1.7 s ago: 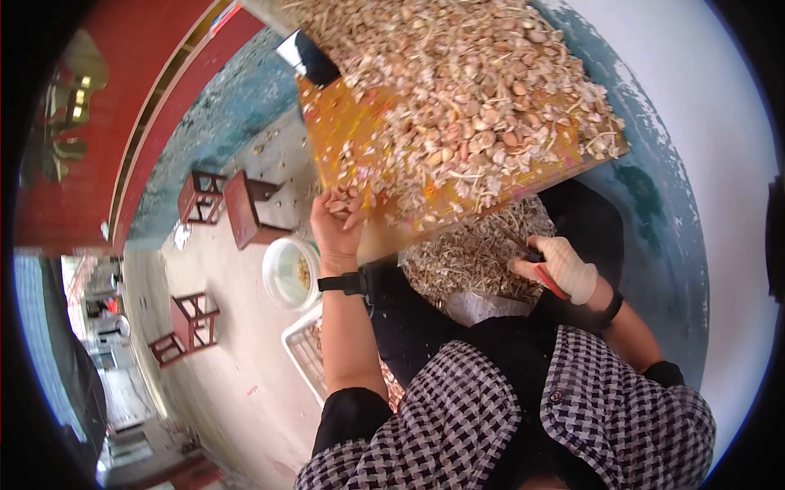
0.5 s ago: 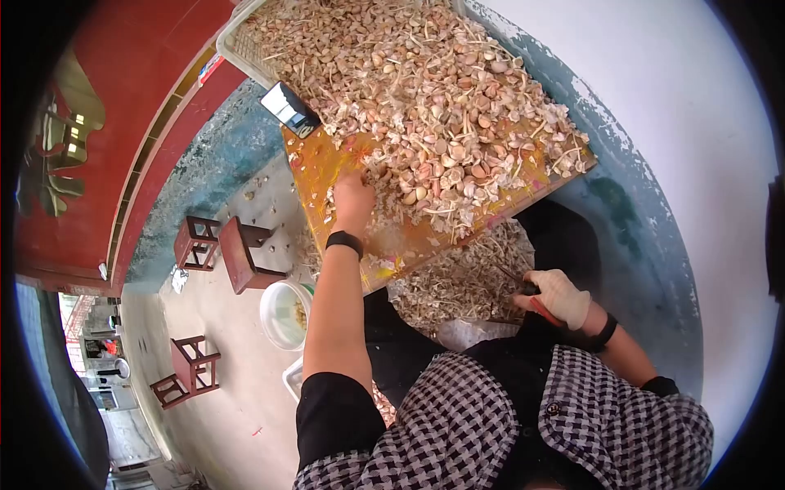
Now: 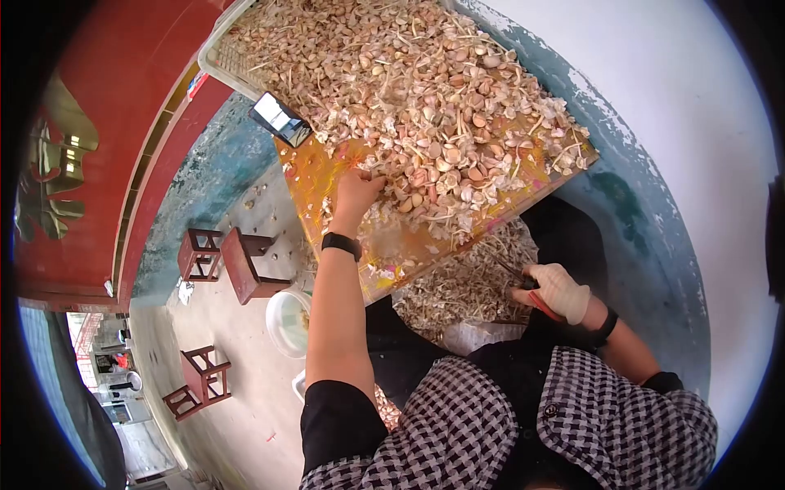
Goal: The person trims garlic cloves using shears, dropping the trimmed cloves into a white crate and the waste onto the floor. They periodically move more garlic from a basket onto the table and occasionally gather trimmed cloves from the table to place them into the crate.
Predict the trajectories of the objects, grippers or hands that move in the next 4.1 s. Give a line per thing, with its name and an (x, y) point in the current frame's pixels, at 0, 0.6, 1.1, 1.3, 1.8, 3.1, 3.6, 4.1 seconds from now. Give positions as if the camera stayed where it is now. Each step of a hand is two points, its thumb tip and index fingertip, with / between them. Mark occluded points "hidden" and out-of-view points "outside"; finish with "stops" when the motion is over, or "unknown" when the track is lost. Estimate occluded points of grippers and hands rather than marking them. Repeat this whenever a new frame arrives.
red-handled shears: (527, 284) (520, 301) (409, 315) (368, 348) (328, 402) (321, 369) (334, 393) (407, 347)
garlic clove: (374, 175) (339, 231) (374, 330) (361, 367) (328, 422) (321, 385) (333, 405) hidden
left hand: (380, 177)/(374, 182) (328, 228)/(341, 234) (368, 329)/(372, 331) (363, 369)/(367, 370) (301, 444)/(309, 426) (315, 395)/(329, 377) (330, 411)/(332, 406) (282, 317)/(289, 310)
right hand: (513, 296)/(521, 278) (501, 313)/(511, 300) (390, 341)/(394, 329) (362, 371)/(366, 365) (327, 419)/(335, 415) (318, 387)/(327, 383) (334, 408)/(347, 410) (393, 358)/(406, 360)

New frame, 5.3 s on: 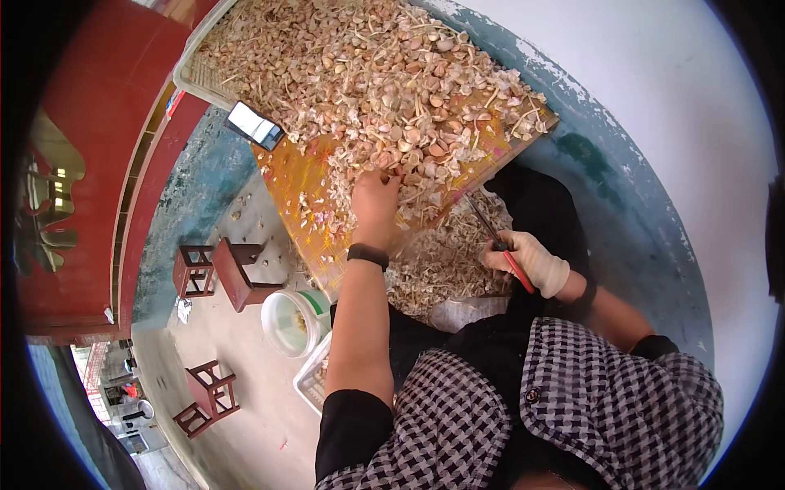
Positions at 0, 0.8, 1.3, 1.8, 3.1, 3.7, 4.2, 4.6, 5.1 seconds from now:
red-handled shears: (500, 246) (446, 233) (461, 212) (505, 233) (459, 211) (476, 212) (477, 222) (442, 262) (445, 302)
garlic clove: (390, 173) (429, 245) (439, 234) hidden hidden hidden hidden hidden hidden
pale peeled garlic clove: hidden hidden hidden hidden hidden (373, 207) (354, 213) (379, 271) (375, 303)
left hand: (395, 179)/(384, 181) (422, 255)/(422, 247) (430, 240)/(442, 238) (407, 164)/(402, 162) (337, 201)/(340, 192) (368, 204)/(359, 202) (344, 209)/(353, 205) (364, 271)/(377, 271) (363, 302)/(373, 298)
right hand: (484, 258)/(488, 256) (432, 246)/(439, 236) (449, 230)/(451, 227) (495, 247)/(497, 242) (450, 230)/(465, 209) (469, 226)/(483, 213) (471, 238)/(480, 214) (446, 278)/(457, 245) (433, 321)/(445, 297)

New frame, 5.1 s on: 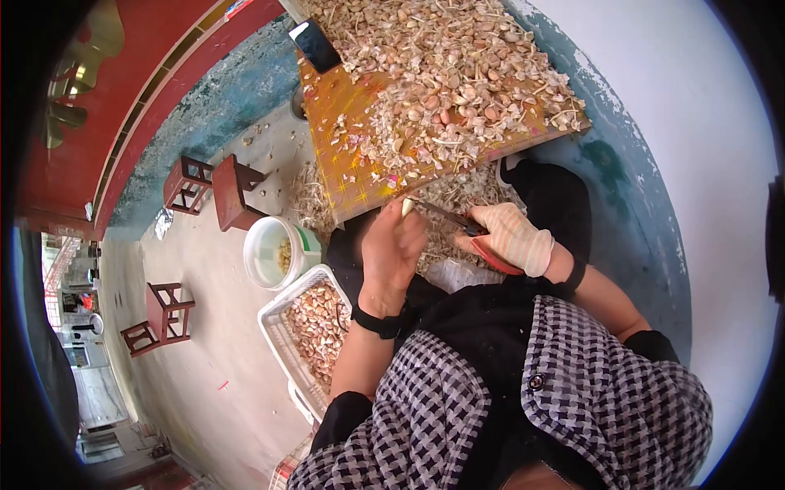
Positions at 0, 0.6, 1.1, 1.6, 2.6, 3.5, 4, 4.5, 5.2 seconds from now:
red-handled shears: (471, 229) (450, 237) (477, 255) (512, 231) (495, 203) (498, 200) (477, 108) (431, 105) (456, 137)
pale peeled garlic clove: (407, 207) (323, 274) hidden hidden hidden hidden hidden hidden hidden
left hand: (395, 204)/(407, 202) (310, 276)/(315, 264) (249, 250)/(249, 248) (401, 146)/(396, 140) (437, 171)/(436, 168) (445, 180)/(448, 172) (429, 150)/(413, 148) (431, 136)/(417, 136) (428, 148)/(437, 147)
right hand: (457, 242)/(471, 227) (434, 247)/(443, 253) (463, 266)/(483, 257) (498, 237)/(512, 231) (483, 209)/(496, 206) (482, 205)/(491, 215) (471, 115)/(482, 113) (436, 110)/(443, 103) (444, 150)/(453, 148)

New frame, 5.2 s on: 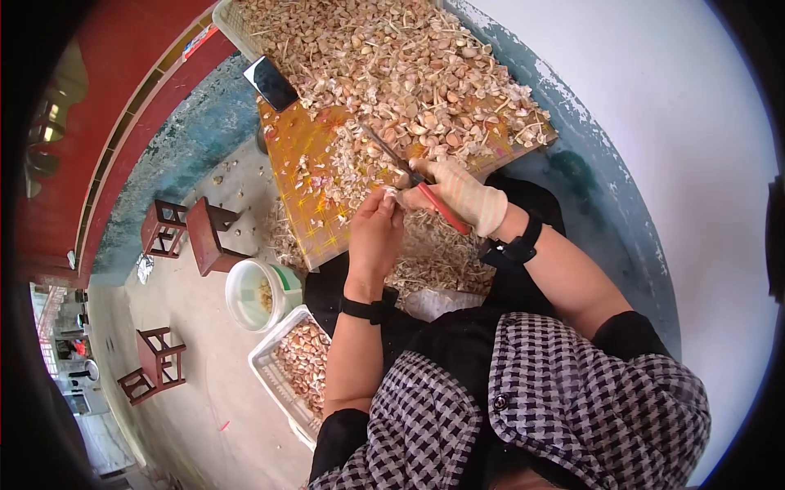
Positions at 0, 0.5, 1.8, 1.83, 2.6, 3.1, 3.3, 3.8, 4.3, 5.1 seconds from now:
red-handled shears: (416, 180) (459, 210) (469, 179) (466, 182) (447, 223) (454, 255) (454, 245) (441, 258) (388, 145) (371, 164)
garlic clove: hidden hidden (384, 160) (383, 163) (382, 224) (381, 247) hidden hidden hidden hidden
left hand: (389, 194)/(397, 191) (391, 211)/(398, 206) (377, 159)/(385, 160) (376, 164)/(382, 163) (390, 232)/(386, 223) (391, 260)/(387, 253) (374, 271)/(378, 264) (321, 381)/(324, 386) (357, 182)/(355, 176) (349, 199)/(372, 194)
right hand: (404, 198)/(414, 190) (458, 231)/(471, 198) (463, 196)/(476, 182) (459, 197)/(474, 182) (455, 238)/(468, 212) (449, 272)/(459, 250) (426, 263)/(447, 269) (427, 276)/(440, 261) (391, 152)/(395, 142) (371, 176)/(377, 167)

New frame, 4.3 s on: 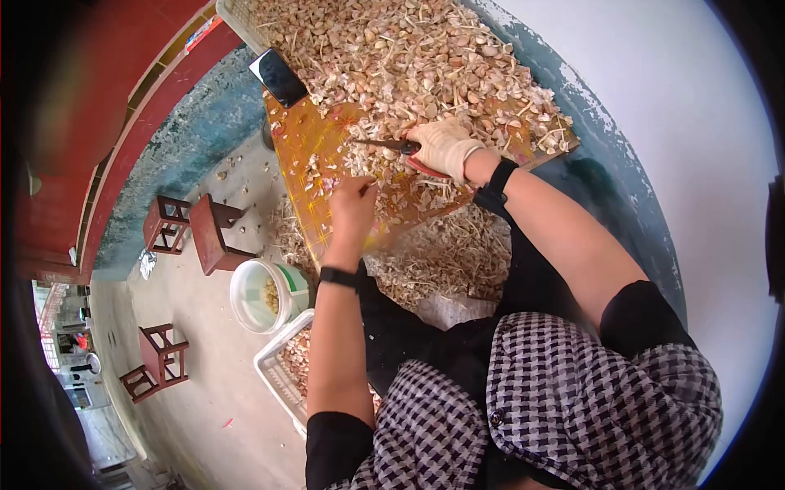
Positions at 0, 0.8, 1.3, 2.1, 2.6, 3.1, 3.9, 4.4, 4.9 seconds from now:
red-handled shears: (407, 148) (389, 168) (484, 232) (540, 240) (545, 221) (451, 153) (439, 155) (415, 185) (451, 205)
garlic clove: hidden hidden hidden hidden hidden hidden (422, 177) (408, 202) (312, 347)
left hand: (373, 187)/(371, 180) (365, 206)/(389, 200) (290, 345)/(301, 342) (450, 216)/(433, 190) (452, 233)/(450, 222) (442, 173)/(441, 165) (415, 182)/(420, 177) (412, 207)/(419, 198) (314, 343)/(299, 339)
right hand: (410, 156)/(414, 144) (389, 182)/(395, 171) (477, 246)/(480, 242) (530, 252)/(530, 245) (535, 231)/(533, 221) (458, 156)/(460, 147) (429, 177)/(433, 170) (414, 203)/(418, 190) (430, 229)/(432, 231)

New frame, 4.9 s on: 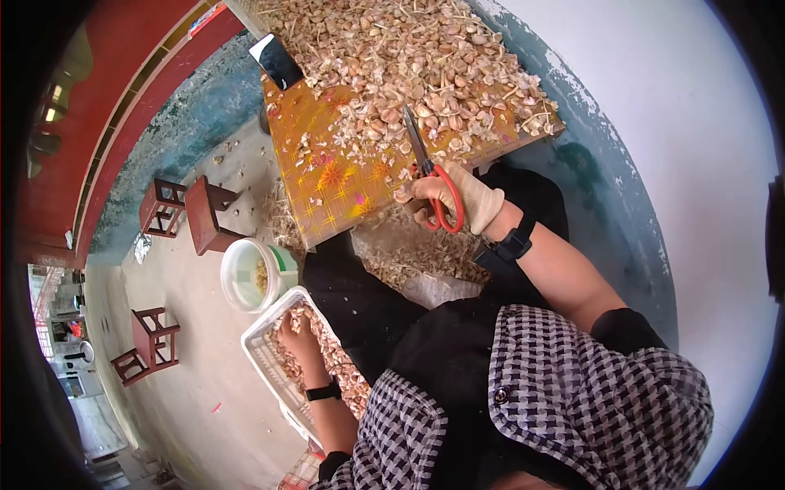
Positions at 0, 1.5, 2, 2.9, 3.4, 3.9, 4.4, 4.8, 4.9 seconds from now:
red-handled shears: (428, 170) (516, 93) (459, 95) (448, 172) (517, 126) (474, 93) (509, 80) (494, 94) (487, 93)
handful of garlic cloves: hidden hidden hidden hidden hidden hidden (468, 118) (448, 138) (448, 144)
left hand: (299, 317)/(284, 313) (476, 126)/(465, 125) (420, 130)/(433, 133) (446, 172)/(449, 161) (470, 132)/(467, 143) (481, 111)/(475, 113) (462, 107)/(472, 110) (441, 119)/(452, 123) (439, 125)/(453, 129)
right hand: (406, 192)/(409, 196) (510, 98)/(513, 87) (466, 100)/(475, 92) (454, 176)/(458, 164) (508, 135)/(511, 127) (487, 96)/(493, 92) (507, 87)/(508, 79) (491, 101)/(498, 97) (480, 104)/(487, 97)

